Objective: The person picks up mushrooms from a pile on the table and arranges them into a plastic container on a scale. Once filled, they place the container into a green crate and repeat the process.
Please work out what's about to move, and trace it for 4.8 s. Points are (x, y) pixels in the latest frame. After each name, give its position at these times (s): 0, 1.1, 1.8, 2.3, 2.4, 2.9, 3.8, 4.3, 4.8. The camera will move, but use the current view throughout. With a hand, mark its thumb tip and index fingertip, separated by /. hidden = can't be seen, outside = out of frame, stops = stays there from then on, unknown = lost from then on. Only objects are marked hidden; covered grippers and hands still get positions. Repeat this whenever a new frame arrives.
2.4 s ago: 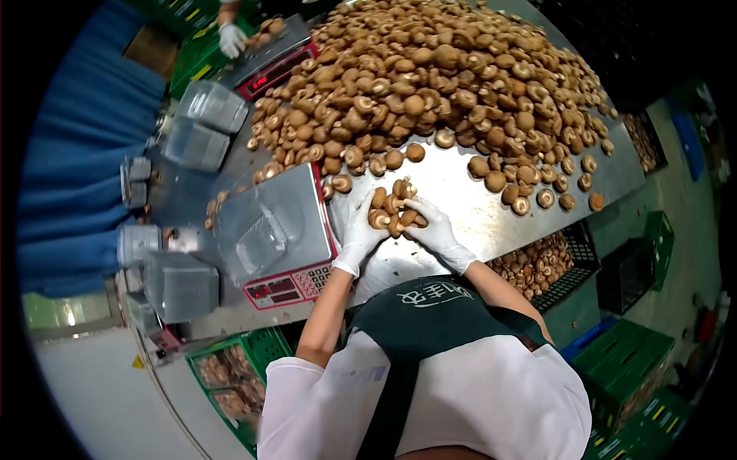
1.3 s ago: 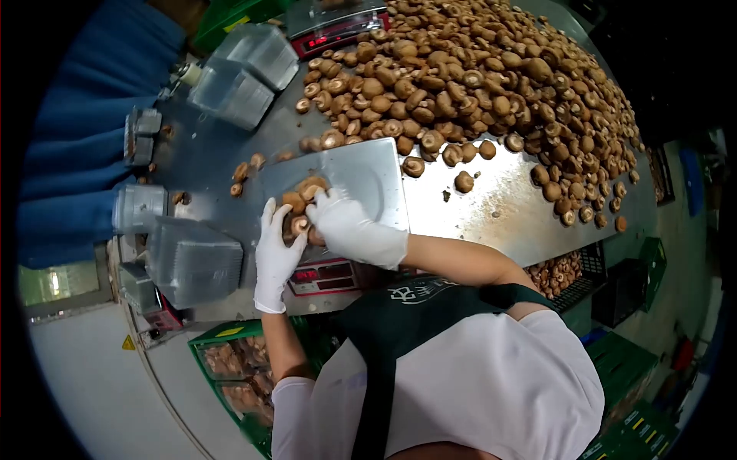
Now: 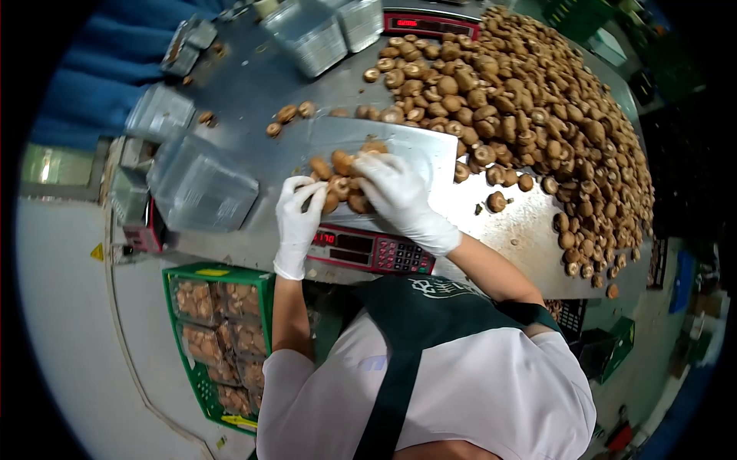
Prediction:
clear plastic clamshell container: (343, 181) (357, 177) (361, 181) (381, 251) (379, 258) (332, 280) (202, 341) hidden hidden
handful of brown mushrooms: (343, 182) (358, 181) (360, 180) (380, 250) (377, 258) (335, 287) (203, 340) hidden hidden
left hand: (323, 191)/(322, 183) (285, 107)/(285, 105) (325, 220)/(325, 214) (351, 248)/(328, 224) (349, 257)/(322, 233) (318, 317)/(302, 278) (182, 342)/(176, 350) (197, 214)/(183, 198) (181, 204)/(165, 208)
right hand: (364, 185)/(358, 165) (466, 179)/(466, 160) (410, 197)/(413, 196) (438, 223)/(434, 219) (435, 228)/(431, 226) (370, 302)/(359, 287) (343, 306)/(341, 301) (375, 288)/(374, 281) (420, 287)/(418, 281)

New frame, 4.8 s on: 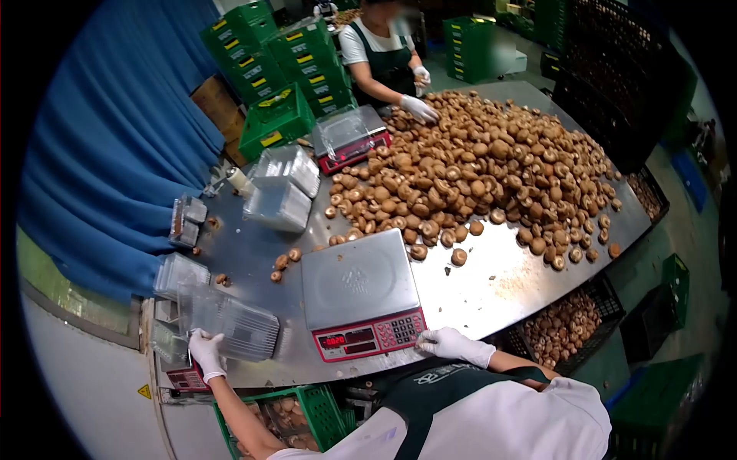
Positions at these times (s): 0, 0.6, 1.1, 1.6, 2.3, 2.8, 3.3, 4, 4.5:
clear plastic clamshell container: (225, 320) (349, 280) (367, 277) stops
brown shiitake mushroom: (458, 256) (458, 256) (458, 256) (458, 256) (501, 263) (569, 274) hidden hidden hidden
cluster of loose brown mushrooms: hidden hidden hidden hidden hidden hidden (456, 186) (470, 234) (482, 250)
left hand: (218, 337)/(206, 340) (359, 313)/(350, 308) (415, 276)/(406, 263) (451, 242)/(442, 238) (505, 273)/(501, 247) (446, 312)/(438, 312) (451, 208)/(427, 180) (478, 263)/(471, 244) (472, 264)/(466, 254)
right hand: (419, 346)/(418, 344) (457, 331)/(454, 329) (474, 257)/(473, 253) (554, 303)/(554, 299) (510, 267)/(506, 249) (569, 283)/(565, 270) (470, 183)/(468, 157) (482, 242)/(476, 225) (497, 239)/(494, 227)

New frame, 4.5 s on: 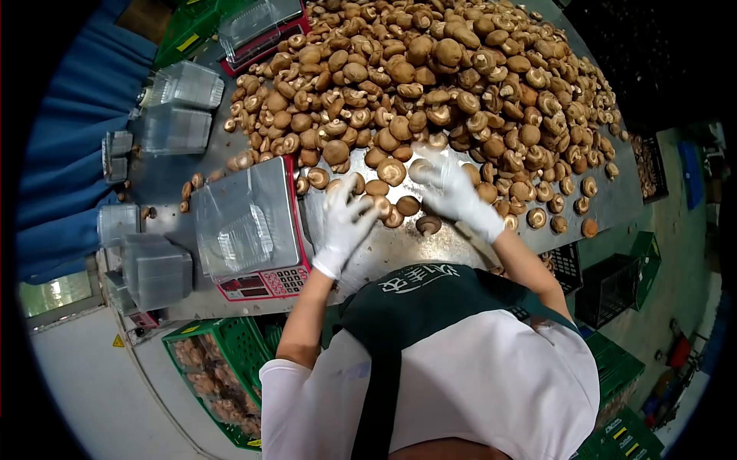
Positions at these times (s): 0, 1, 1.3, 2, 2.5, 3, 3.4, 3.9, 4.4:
cluster of loose brown mushrooms: (391, 198) (402, 230) (407, 226) (392, 223) (384, 228) (390, 229) stops
pair of brown mushrooms: hidden hidden hidden hidden hidden (417, 163) (434, 165) (439, 168) (439, 168)
left hand: (378, 212)/(370, 197) (375, 232)/(365, 204) (397, 196)/(394, 172) (354, 209)/(346, 183) (329, 219)/(321, 201) (340, 206)/(342, 195) (361, 206)/(360, 188) (369, 199)/(373, 188) (347, 198)/(353, 187)
right hand: (417, 186)/(413, 170) (421, 202)/(418, 186) (424, 167)/(428, 140) (399, 167)/(400, 139) (398, 214)/(390, 202) (420, 171)/(420, 148) (440, 159)/(435, 151) (459, 147)/(430, 154) (446, 135)/(421, 157)

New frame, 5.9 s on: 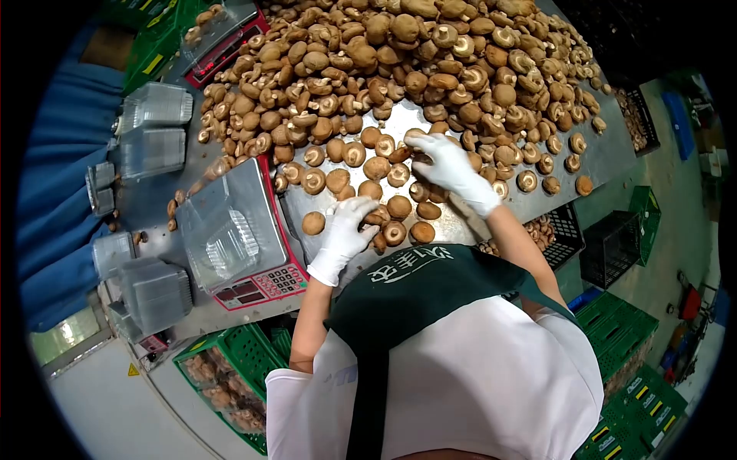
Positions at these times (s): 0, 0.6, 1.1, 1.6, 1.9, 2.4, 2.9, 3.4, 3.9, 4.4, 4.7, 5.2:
small handful of brown mushrooms: hidden hidden hidden hidden (367, 137) (425, 147) (377, 169) (432, 154) (413, 170) hidden hidden hidden
left hand: (373, 225)/(372, 204) (329, 201)/(312, 185) (318, 198)/(308, 186) (316, 190)/(308, 178) (312, 201)/(303, 190) (356, 177)/(339, 159) (352, 179)/(343, 166) (365, 129)/(348, 124) (372, 171)/(360, 157) (357, 147)/(347, 133) (428, 231)/(438, 196) (377, 230)/(372, 201)
right hand: (416, 162)/(410, 145) (382, 169)/(383, 167) (447, 176)/(449, 177) (494, 186)/(492, 179) (378, 139)/(374, 134) (434, 137)/(414, 135) (380, 179)/(368, 174) (440, 141)/(409, 146) (440, 149)/(409, 156) (561, 222)/(560, 204) (517, 196)/(520, 180) (437, 182)/(445, 153)

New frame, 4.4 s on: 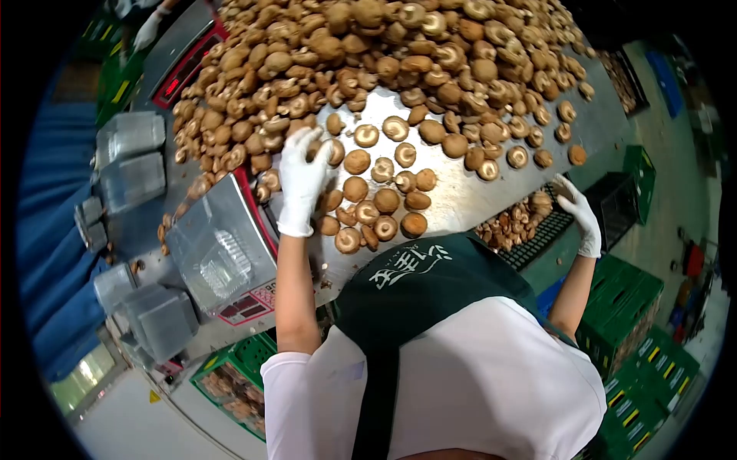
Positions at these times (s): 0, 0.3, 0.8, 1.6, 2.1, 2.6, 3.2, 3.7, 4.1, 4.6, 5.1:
cluster of loose brown mushrooms: (366, 210) (369, 208) (355, 216) (356, 219) (353, 219) (353, 221) (366, 207) stops
left hand: (333, 147)/(320, 133) (419, 222)/(426, 185) (366, 228)/(357, 199) (349, 248)/(331, 225) (350, 235)/(333, 212) (356, 252)/(320, 223) (347, 230)/(338, 214) (338, 188)/(318, 163) (314, 186)/(294, 165) (336, 212)/(324, 195) (323, 155)/(296, 131)
right hand: (557, 198)/(554, 177) (509, 176)/(510, 158) (422, 170)/(427, 138) (450, 196)/(445, 179) (401, 226)/(392, 201) (488, 218)/(488, 204) (388, 204)/(378, 165) (355, 169)/(350, 146) (348, 112)/(343, 85) (371, 198)/(363, 184) (358, 139)/(348, 122)

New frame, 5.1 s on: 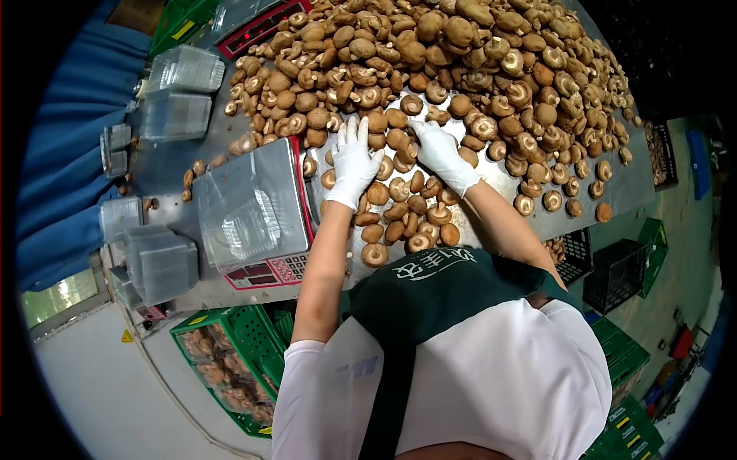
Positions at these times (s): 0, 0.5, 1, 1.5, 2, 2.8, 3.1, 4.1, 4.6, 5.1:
small handful of brown mushrooms: hidden (397, 119) (419, 147) (431, 159) (468, 162) (531, 231) hidden hidden hidden hidden
left hand: (380, 149)/(362, 119) (365, 198)/(358, 183) (367, 148)/(358, 135) (402, 178)/(387, 142) (362, 122)/(349, 114) (386, 200)/(386, 183) (378, 188)/(374, 174) (360, 193)/(339, 170) (354, 187)/(342, 171) (340, 200)/(333, 185)
right hand: (416, 144)/(412, 125) (394, 123)/(400, 121) (424, 137)/(413, 138) (430, 140)/(412, 145) (479, 141)/(447, 141) (540, 216)/(521, 219) (561, 228)/(553, 230) (421, 161)/(428, 128) (445, 127)/(454, 101) (413, 161)/(415, 142)

